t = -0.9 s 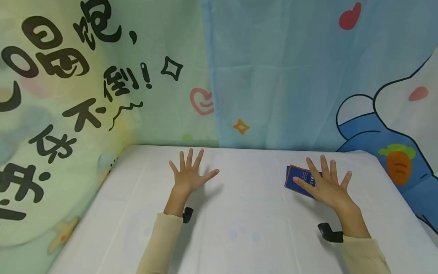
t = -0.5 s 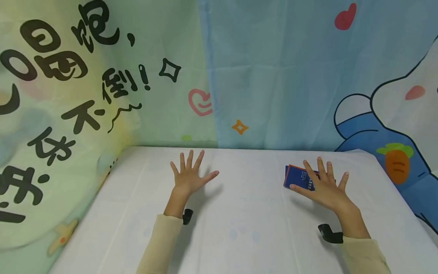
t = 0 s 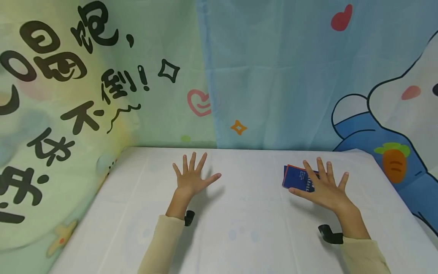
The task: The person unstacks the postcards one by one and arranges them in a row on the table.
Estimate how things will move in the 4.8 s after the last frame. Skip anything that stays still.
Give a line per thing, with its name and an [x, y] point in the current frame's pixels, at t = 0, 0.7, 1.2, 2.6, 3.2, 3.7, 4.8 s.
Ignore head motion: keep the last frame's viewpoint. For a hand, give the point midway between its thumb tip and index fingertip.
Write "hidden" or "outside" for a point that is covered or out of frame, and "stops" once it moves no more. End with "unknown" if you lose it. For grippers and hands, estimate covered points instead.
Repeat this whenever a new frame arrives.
right hand: [304, 174] [308, 177] [316, 177] [331, 185] [333, 187] [334, 185] [340, 179]

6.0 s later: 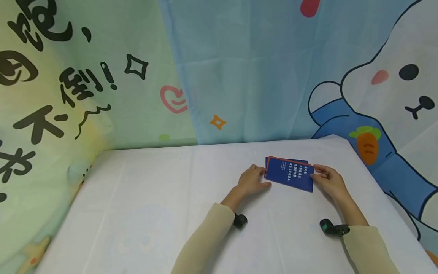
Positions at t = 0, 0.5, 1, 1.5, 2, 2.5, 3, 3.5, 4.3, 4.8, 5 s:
blue postcard with dense white text: [289, 174] [289, 175] [288, 176] [289, 177] [290, 177] [291, 179] [293, 185] [297, 190] [306, 201] [310, 205] [309, 205]
left hand: [275, 176] [274, 175] [273, 174] [275, 173] [275, 175] [276, 178] [277, 184] [280, 190] [288, 201] [292, 206] [291, 206]
right hand: [318, 167] [320, 167] [319, 167] [319, 167] [320, 168] [319, 167] [322, 172] [326, 177] [334, 186] [335, 189] [335, 190]

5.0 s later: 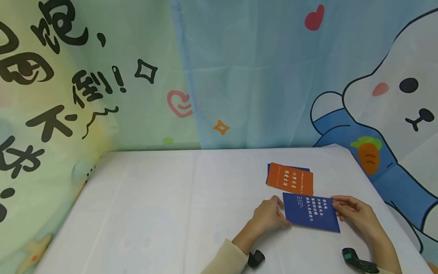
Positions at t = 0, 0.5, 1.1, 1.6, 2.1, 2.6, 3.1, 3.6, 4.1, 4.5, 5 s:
left hand: [292, 212] [293, 215] [292, 217] [292, 217] [293, 219] [293, 211] [292, 205] [287, 199] [280, 184] [277, 184] [276, 182]
right hand: [336, 197] [338, 198] [336, 199] [335, 199] [335, 199] [336, 197] [340, 195] [334, 191] [325, 182] [321, 177] [317, 175]

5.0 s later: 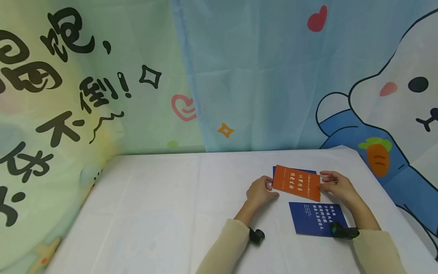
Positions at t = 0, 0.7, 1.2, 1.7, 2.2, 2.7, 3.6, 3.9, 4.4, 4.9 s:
orange postcard with white text: [296, 183] [296, 185] [295, 184] [293, 183] [292, 183] [289, 185] [282, 193] [280, 197] [277, 199] [271, 202]
left hand: [282, 185] [280, 186] [280, 184] [277, 184] [275, 185] [272, 187] [266, 194] [264, 197] [261, 200] [256, 203]
right hand: [324, 177] [324, 175] [323, 173] [320, 172] [319, 171] [318, 172] [309, 180] [307, 184] [303, 185] [299, 186]

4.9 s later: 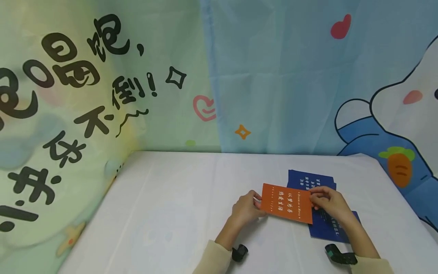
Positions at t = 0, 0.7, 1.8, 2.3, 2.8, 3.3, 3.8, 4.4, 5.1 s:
orange postcard with white text: [287, 203] [281, 209] [281, 216] stops
left hand: [270, 204] [265, 211] [267, 218] [267, 219] [267, 218] [267, 213] [271, 202] [284, 190] [294, 187]
right hand: [314, 190] [308, 196] [306, 200] [305, 202] [306, 199] [306, 198] [311, 192] [323, 188] [339, 180]

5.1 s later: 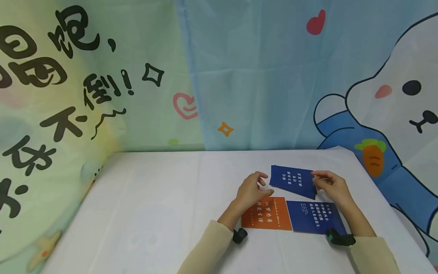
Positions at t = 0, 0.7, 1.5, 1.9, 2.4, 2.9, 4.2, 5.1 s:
blue postcard with four short white text lines: [293, 180] [293, 180] [293, 180] [292, 180] [292, 180] [293, 181] [287, 179] [273, 183]
left hand: [277, 182] [280, 182] [279, 182] [278, 183] [277, 182] [278, 183] [272, 179] [258, 182]
right hand: [318, 173] [321, 171] [317, 171] [317, 170] [318, 169] [319, 169] [317, 168] [303, 169]

